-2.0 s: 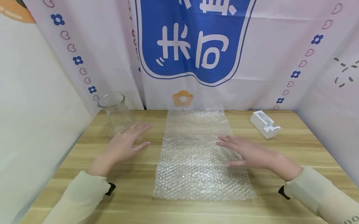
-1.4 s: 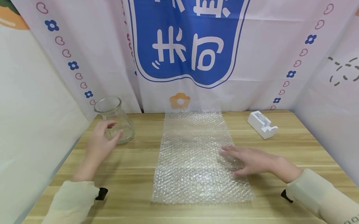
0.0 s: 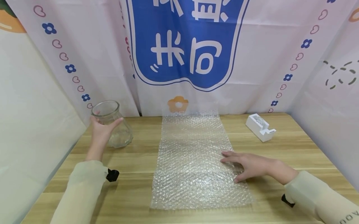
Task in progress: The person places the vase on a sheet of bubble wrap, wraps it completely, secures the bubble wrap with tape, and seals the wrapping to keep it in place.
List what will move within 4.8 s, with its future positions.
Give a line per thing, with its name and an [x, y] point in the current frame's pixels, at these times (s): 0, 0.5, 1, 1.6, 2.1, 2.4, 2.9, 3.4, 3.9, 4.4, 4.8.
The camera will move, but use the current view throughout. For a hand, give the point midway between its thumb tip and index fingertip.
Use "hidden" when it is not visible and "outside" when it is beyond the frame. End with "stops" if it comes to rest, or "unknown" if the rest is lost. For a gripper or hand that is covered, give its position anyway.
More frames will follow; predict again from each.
clear glass vase: [113, 124] [113, 124] [113, 125] [112, 124] [108, 122] [110, 123] [112, 126] [115, 127] [120, 127] [128, 129] [138, 134]
left hand: [104, 114] [107, 112] [108, 110] [108, 110] [102, 106] [104, 108] [107, 110] [110, 112] [113, 111] [121, 114] [132, 118]
right hand: [222, 171] [222, 170] [222, 170] [222, 171] [222, 170] [222, 170] [221, 170] [220, 167] [220, 161] [217, 156] [214, 155]

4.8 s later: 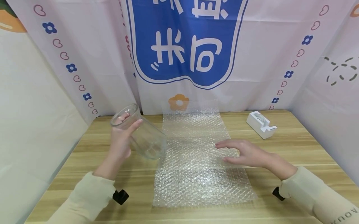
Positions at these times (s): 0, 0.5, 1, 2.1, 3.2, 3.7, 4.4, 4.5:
clear glass vase: [140, 133] [153, 137] [160, 140] [178, 147] [189, 148] [197, 150] [204, 161] [204, 161]
left hand: [133, 116] [144, 121] [150, 123] [163, 128] [162, 130] [164, 142] [171, 153] [171, 155]
right hand: [215, 153] [211, 152] [207, 151] [194, 155] [202, 151] [211, 152] [218, 157] [219, 157]

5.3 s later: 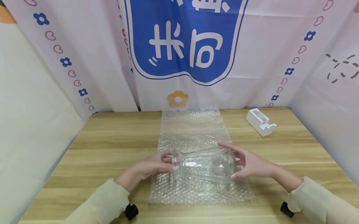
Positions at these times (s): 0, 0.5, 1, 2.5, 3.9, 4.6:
left hand: [173, 162] [172, 164] [177, 161] [192, 180] [191, 171] [192, 165]
right hand: [220, 159] [218, 163] [218, 161] [217, 167] [212, 171] [210, 170]

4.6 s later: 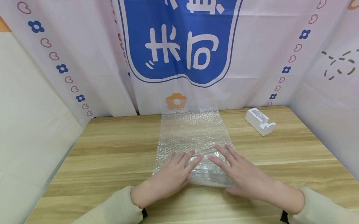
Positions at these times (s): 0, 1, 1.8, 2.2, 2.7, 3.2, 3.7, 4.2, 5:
clear glass vase: [203, 167] [203, 165] [203, 162] [202, 162] [201, 162] [200, 159] [199, 157] [199, 156] [198, 153]
left hand: [193, 168] [188, 164] [188, 161] [188, 161] [187, 161] [187, 159] [188, 156] [187, 155] [185, 151]
right hand: [211, 172] [211, 167] [210, 162] [210, 162] [210, 160] [210, 157] [209, 153] [209, 151] [206, 145]

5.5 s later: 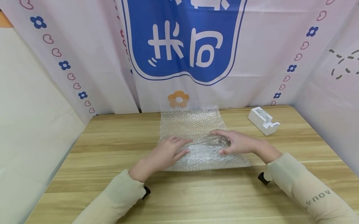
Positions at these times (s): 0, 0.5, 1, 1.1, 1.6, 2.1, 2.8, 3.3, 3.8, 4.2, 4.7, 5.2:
clear glass vase: [199, 151] [199, 151] [199, 151] [199, 151] [199, 150] [199, 151] [198, 149] [198, 148] [198, 147] [199, 146] stops
sheet of bubble wrap: [195, 142] [194, 142] [194, 142] [194, 142] [194, 141] [195, 141] [195, 139] [194, 138] [194, 137] [194, 136] stops
left hand: [187, 146] [187, 146] [186, 145] [186, 145] [186, 144] [187, 143] [184, 147] [187, 154] [185, 150] [185, 149] stops
right hand: [208, 143] [209, 143] [209, 145] [208, 148] [209, 154] [209, 155] [209, 151] [208, 148] [208, 145] [211, 141] [215, 140] [212, 145]

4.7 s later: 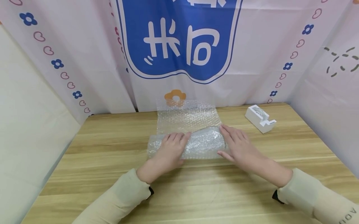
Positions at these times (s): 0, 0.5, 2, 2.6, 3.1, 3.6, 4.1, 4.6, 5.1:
clear glass vase: [196, 143] [196, 142] [198, 145] [198, 145] [199, 144] [200, 140] [199, 141] [201, 142] [204, 141]
left hand: [183, 147] [183, 145] [187, 147] [190, 147] [190, 141] [187, 141] stops
right hand: [213, 139] [209, 143] [209, 145] [211, 145] [212, 143] [212, 141] [211, 140] [212, 140] [219, 139]

